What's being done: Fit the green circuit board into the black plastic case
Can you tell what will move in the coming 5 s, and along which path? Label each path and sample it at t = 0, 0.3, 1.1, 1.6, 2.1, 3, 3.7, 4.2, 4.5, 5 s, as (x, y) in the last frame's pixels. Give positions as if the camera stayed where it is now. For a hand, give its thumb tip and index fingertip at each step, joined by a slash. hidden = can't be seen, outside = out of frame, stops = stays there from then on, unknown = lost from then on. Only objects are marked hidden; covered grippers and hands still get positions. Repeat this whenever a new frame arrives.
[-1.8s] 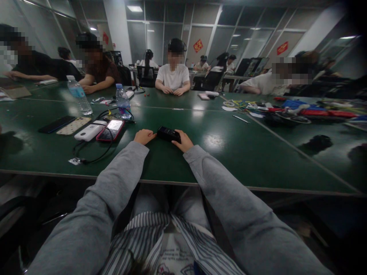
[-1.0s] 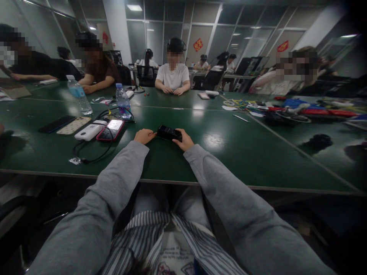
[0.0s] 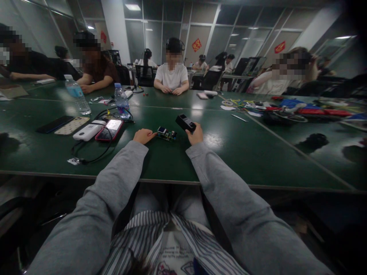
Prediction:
black plastic case: (186, 124) (184, 128) (184, 128) (184, 128) (184, 128) (179, 121) (167, 133) stops
left hand: (156, 134)/(147, 137) (156, 134)/(147, 137) (156, 134)/(147, 137) (157, 137)/(148, 138) (157, 136)/(148, 138) (152, 134)/(152, 130) stops
right hand: (187, 131)/(192, 122) (185, 134)/(190, 126) (185, 135)/(190, 126) (186, 134)/(190, 126) (185, 135)/(191, 126) (180, 128)/(184, 119) (171, 140)/(171, 127) stops

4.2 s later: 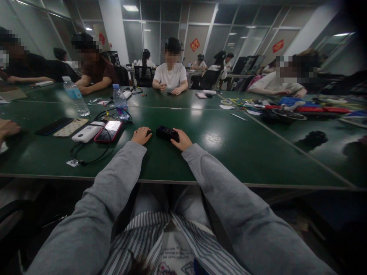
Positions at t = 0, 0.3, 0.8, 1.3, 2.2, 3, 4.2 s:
black plastic case: (167, 134) (168, 133) (168, 133) (168, 133) (184, 123) (183, 129) (182, 128)
right hand: (171, 140)/(172, 129) (171, 140)/(172, 129) (171, 140)/(172, 129) (171, 139)/(173, 129) (186, 130)/(190, 122) (185, 134)/(189, 125) (185, 134)/(188, 125)

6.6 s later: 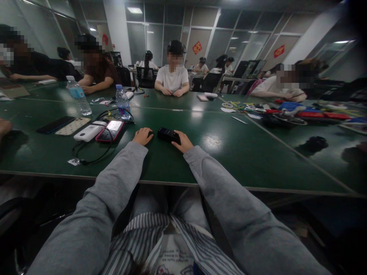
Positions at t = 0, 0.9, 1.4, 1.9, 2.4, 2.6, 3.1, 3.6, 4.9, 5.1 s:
black plastic case: (169, 135) (168, 137) (169, 136) (169, 135) (171, 131) (178, 125) (180, 131) (179, 130) (182, 130) (182, 126)
right hand: (172, 143)/(173, 131) (171, 144)/(172, 133) (171, 143)/(173, 132) (171, 142)/(173, 132) (173, 137)/(177, 127) (178, 132)/(184, 123) (182, 137)/(185, 128) (182, 137)/(185, 128) (183, 135)/(188, 128) (183, 132)/(189, 125)

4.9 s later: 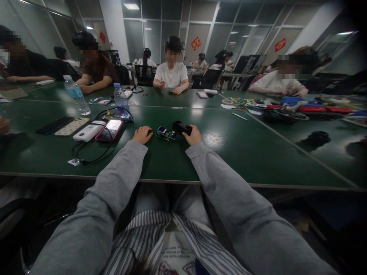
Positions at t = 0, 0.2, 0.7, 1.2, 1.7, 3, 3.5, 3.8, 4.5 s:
black plastic case: (182, 128) (182, 124) (168, 134) (167, 134) (167, 134) (169, 132) (182, 122) (183, 128) (183, 128)
right hand: (183, 133)/(188, 126) (183, 129)/(189, 122) (171, 140)/(173, 129) (171, 141)/(171, 130) (171, 141)/(172, 130) (171, 139)/(174, 128) (182, 129)/(188, 121) (185, 133)/(188, 125) (184, 133)/(189, 124)

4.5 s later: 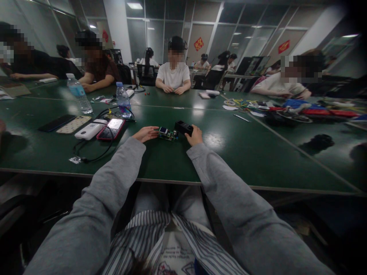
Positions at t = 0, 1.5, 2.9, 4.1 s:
black plastic case: (184, 128) (169, 134) (172, 131) (192, 127)
right hand: (186, 134)/(191, 125) (173, 141)/(172, 129) (174, 137)/(175, 126) (194, 132)/(198, 124)

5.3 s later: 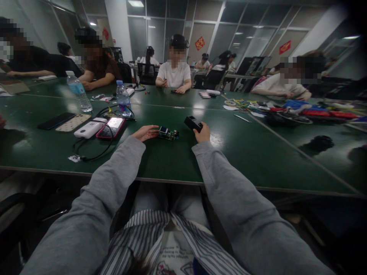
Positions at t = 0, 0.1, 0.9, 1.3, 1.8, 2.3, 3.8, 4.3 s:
black plastic case: (193, 125) (192, 122) (172, 128) (169, 134) (170, 133) (170, 133) (162, 129) (172, 121)
left hand: (154, 126)/(159, 127) (154, 126)/(159, 127) (152, 124)/(158, 126) (152, 124)/(158, 127) (156, 130)/(159, 127) (164, 138)/(163, 126) (155, 120)/(171, 121) (153, 120)/(168, 122)
right hand: (194, 129)/(199, 122) (192, 127)/(198, 120) (174, 136)/(176, 124) (174, 140)/(171, 128) (174, 141)/(173, 129) (176, 141)/(175, 128) (160, 135)/(166, 120) (171, 126)/(178, 112)

